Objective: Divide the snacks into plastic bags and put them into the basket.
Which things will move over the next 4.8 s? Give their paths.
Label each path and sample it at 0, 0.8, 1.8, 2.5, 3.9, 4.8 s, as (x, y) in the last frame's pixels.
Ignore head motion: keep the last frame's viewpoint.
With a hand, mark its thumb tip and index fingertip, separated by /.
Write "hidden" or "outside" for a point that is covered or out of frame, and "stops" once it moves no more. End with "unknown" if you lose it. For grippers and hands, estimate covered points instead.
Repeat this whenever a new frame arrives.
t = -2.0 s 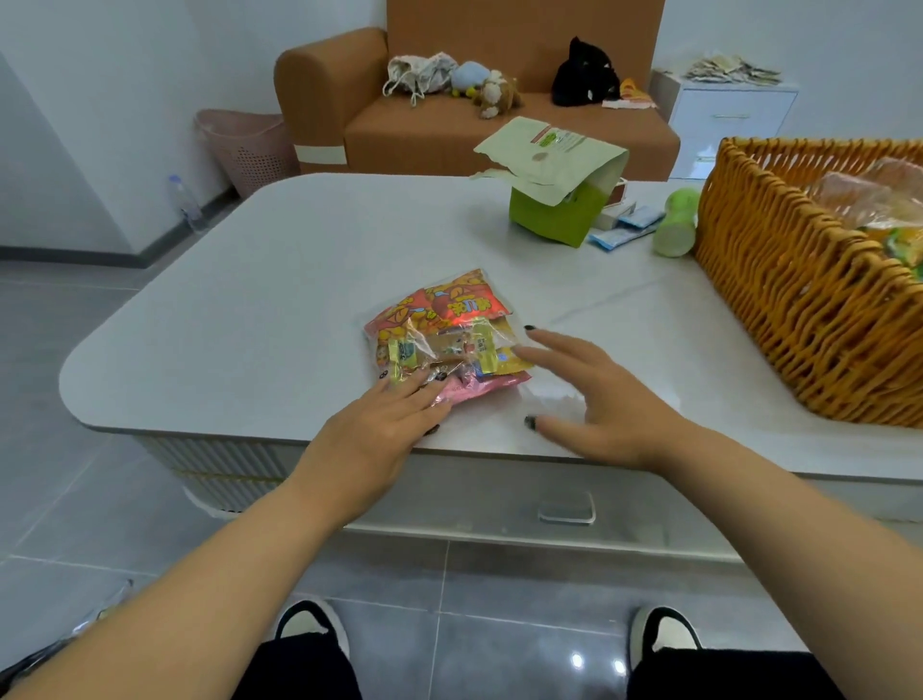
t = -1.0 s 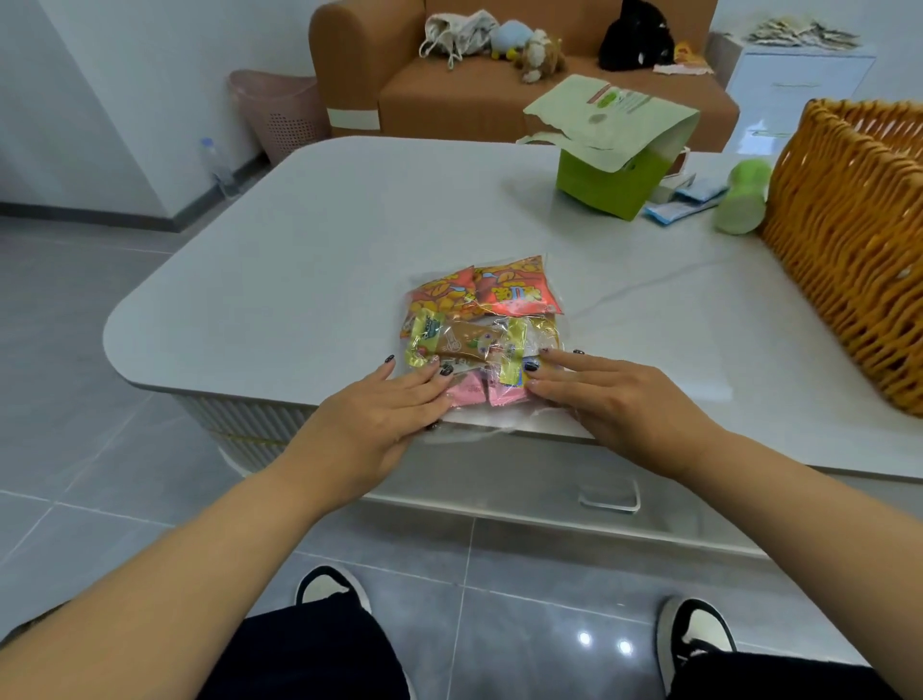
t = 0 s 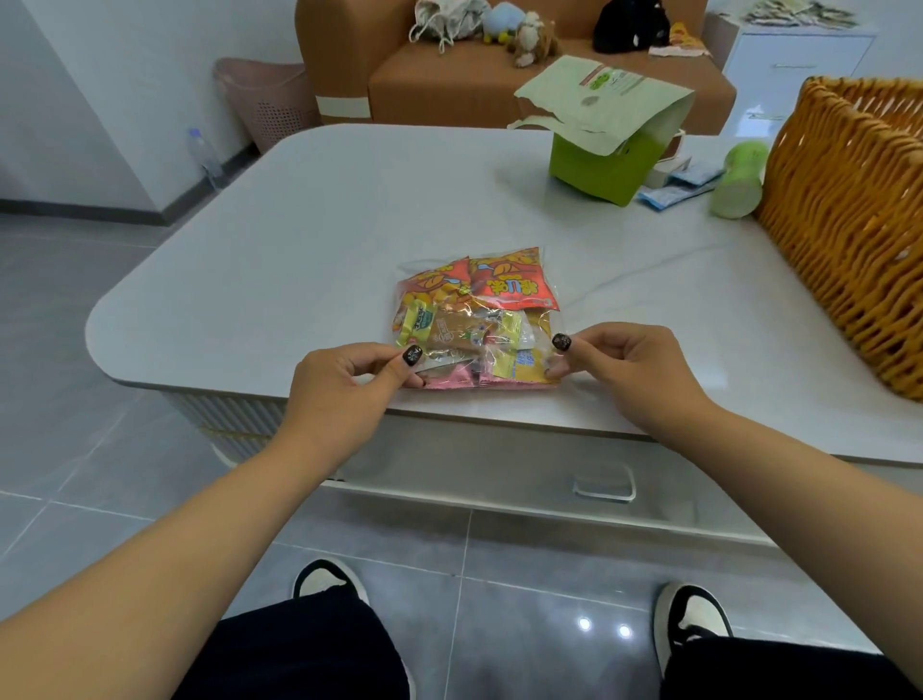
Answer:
left hand: (408, 354)/(422, 370) (406, 358)/(401, 373) (381, 340)/(367, 381) (378, 339)/(370, 379) (471, 379)/(393, 313) (457, 296)/(451, 314)
right hand: (562, 340)/(558, 360) (550, 339)/(563, 361) (563, 345)/(585, 361) (556, 348)/(559, 357) (476, 421)/(526, 317) (539, 346)/(534, 312)

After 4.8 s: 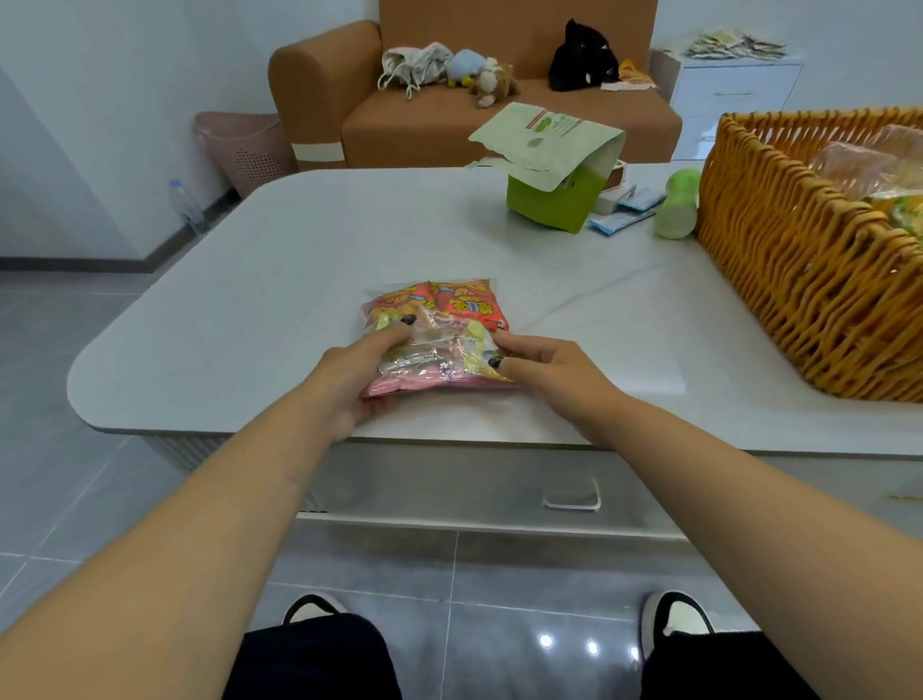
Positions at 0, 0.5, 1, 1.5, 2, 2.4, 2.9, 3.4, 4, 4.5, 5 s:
clear plastic bag of red, yellow and pink snacks: (436, 338) (468, 315) (590, 385) (850, 367) outside outside outside outside outside outside outside
left hand: (416, 328)/(413, 344) (456, 342)/(463, 337) (582, 447)/(569, 443) (845, 305)/(798, 316) outside outside outside outside outside outside outside
right hand: (494, 369)/(490, 338) (523, 353)/(597, 336) (656, 398)/(637, 387) outside outside outside outside outside outside outside outside

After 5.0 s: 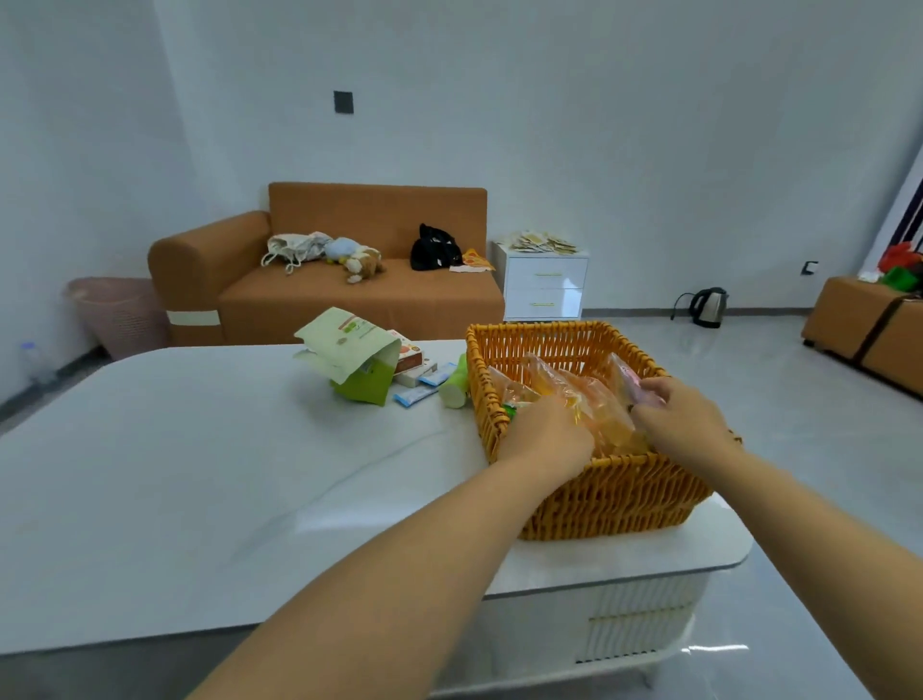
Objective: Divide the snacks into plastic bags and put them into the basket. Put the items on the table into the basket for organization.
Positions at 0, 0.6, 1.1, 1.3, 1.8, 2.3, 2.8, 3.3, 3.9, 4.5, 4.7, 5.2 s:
pale green snack pouch: (352, 355) (352, 355) (352, 355) (352, 355) (352, 355) (352, 355) (352, 355) (348, 350) (403, 263) (544, 305) (532, 321) (521, 349)
left hand: (573, 427)/(572, 446) (349, 576)/(356, 555) (305, 573)/(325, 532) (331, 511)/(332, 485) (337, 447)/(337, 420) (336, 322)/(330, 301) (330, 325)/(320, 309) (320, 321)/(313, 307) (377, 248)/(324, 229) (510, 294)/(497, 285) (497, 303)/(484, 296) (495, 329)/(476, 319)
right hand: (631, 400)/(638, 380) (449, 569)/(450, 504) (355, 571)/(362, 521) (360, 509)/(367, 472) (357, 457)/(372, 418) (359, 347)/(373, 313) (362, 322)/(369, 308) (371, 347)/(372, 357) (440, 254)/(442, 265) (576, 290)/(581, 296) (567, 316)/(576, 311) (551, 342)/(554, 350)

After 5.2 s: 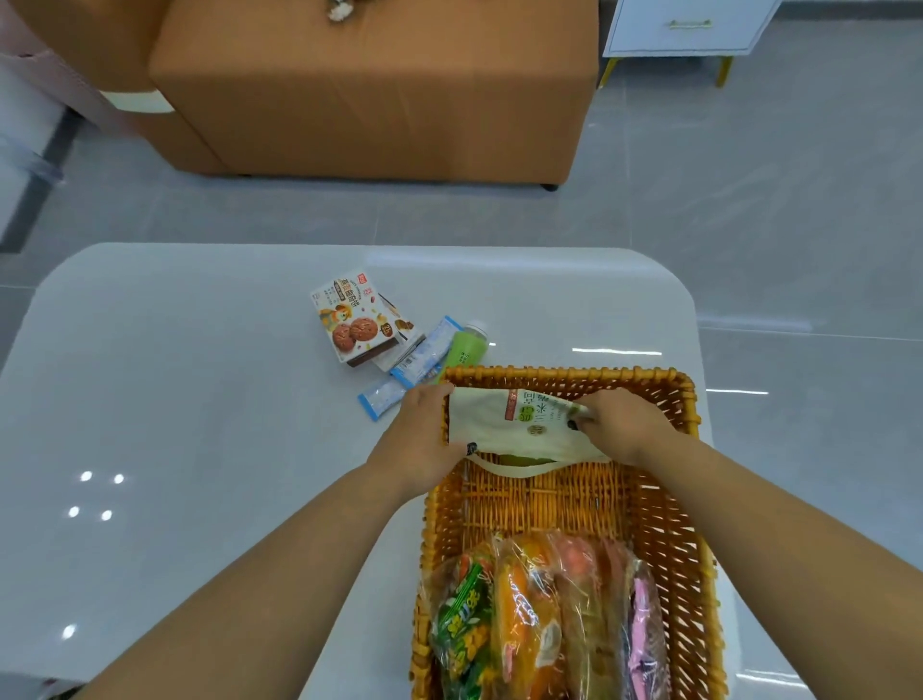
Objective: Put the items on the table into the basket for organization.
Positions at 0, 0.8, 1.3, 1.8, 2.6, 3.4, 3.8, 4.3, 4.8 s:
pale green snack pouch: (524, 427) (537, 461) (537, 461) (537, 461) (508, 485) (541, 432) stops
white cookie box with round cookies pictured: (353, 316) (353, 316) (350, 302) (376, 365) (572, 449) (506, 477) stops
left hand: (473, 439)/(456, 377) (436, 384)/(427, 350) (397, 315)/(317, 309) (384, 386)/(333, 368) (482, 443)/(486, 415) (412, 399)/(425, 390) (415, 414)/(429, 404) (399, 430)/(415, 420) (396, 358)/(361, 362)
right hand: (578, 413)/(580, 427) (490, 380)/(498, 381) (490, 379)/(488, 370) (495, 382)/(492, 377) (588, 458)/(590, 407) (500, 504)/(490, 460) (539, 505)/(531, 463) (516, 484)/(517, 460) (481, 366)/(477, 364)

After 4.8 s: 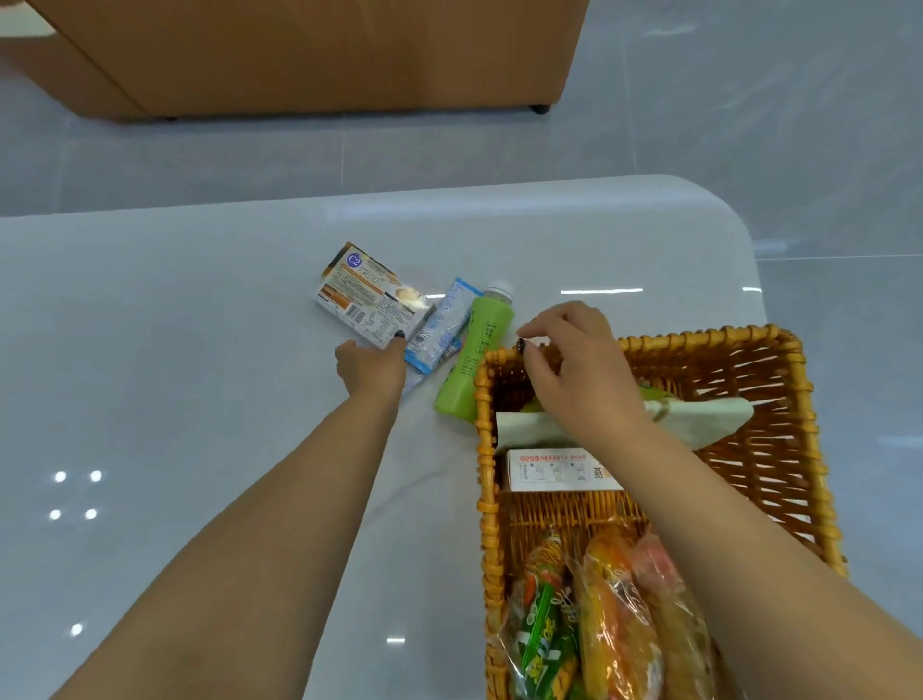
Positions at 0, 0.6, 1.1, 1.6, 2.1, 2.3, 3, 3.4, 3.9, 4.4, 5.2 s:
white chocolate tart biscuit box: (372, 297) (365, 278) (450, 390) (626, 527) (596, 517) (594, 516) (585, 503) stops
blue coffee sachet: (441, 325) (441, 325) (441, 325) (441, 325) (441, 325) (441, 325) (441, 325) (441, 325) (441, 325) (422, 313) (549, 355)
blue coffee sachet: (420, 372) (420, 372) (420, 372) (420, 372) (420, 372) (420, 372) (420, 372) (420, 372) (420, 372) (410, 343) (516, 456)
left hand: (405, 337)/(360, 345) (428, 293)/(341, 319) (388, 424)/(456, 393) (570, 530)/(564, 483) (526, 597)/(538, 562) (533, 550)/(544, 524) (511, 560)/(532, 538) (485, 405)/(500, 393) (430, 352)/(433, 322) (396, 370)/(405, 345) (510, 435)/(506, 398)
right hand: (531, 344)/(523, 341) (520, 333)/(530, 352) (531, 314)/(529, 272) (664, 504)/(654, 456) (654, 485)/(658, 465) (634, 473)/(622, 451) (646, 461)/(626, 475) (635, 408)/(618, 389) (511, 319)/(522, 351) (508, 323)/(524, 351) (610, 314)/(553, 326)

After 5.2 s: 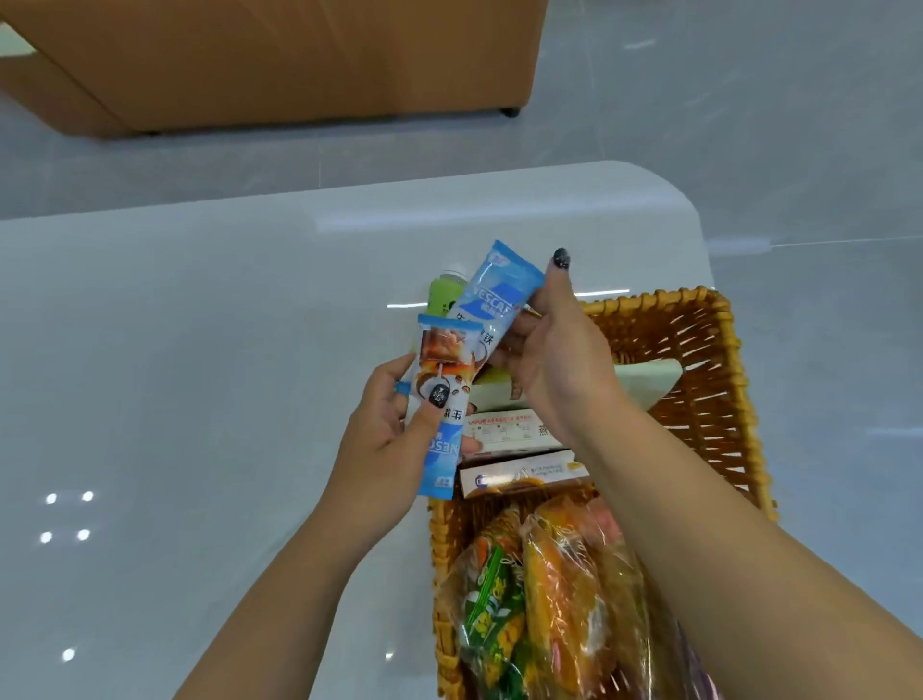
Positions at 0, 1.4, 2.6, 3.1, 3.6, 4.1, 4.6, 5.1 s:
pale green snack pouch: (577, 387) (577, 387) (539, 380) (537, 380) (548, 380) stops
blue coffee sachet: (479, 315) (646, 415) (638, 441) (634, 426) (632, 436) (633, 431) stops
blue coffee sachet: (444, 407) (512, 408) (613, 446) (613, 429) (613, 438) (614, 429) (615, 419) (615, 419)
orange wicker basket: (603, 512) (603, 512) (603, 512) (603, 512) (603, 512) (599, 510) (595, 503) (608, 438)
left hand: (441, 390)/(435, 353) (507, 374)/(487, 366) (587, 355)/(577, 355) (589, 353)/(578, 350) (467, 281)/(471, 276) (411, 324)/(430, 324) (448, 363)/(443, 342) (436, 267)/(466, 281)
right hand: (534, 274)/(484, 289) (652, 406)/(657, 400) (642, 440)/(642, 426) (646, 432)/(642, 439) (642, 437)/(658, 429) (611, 358)/(622, 300) (715, 359)/(730, 316) (721, 274)/(737, 230)

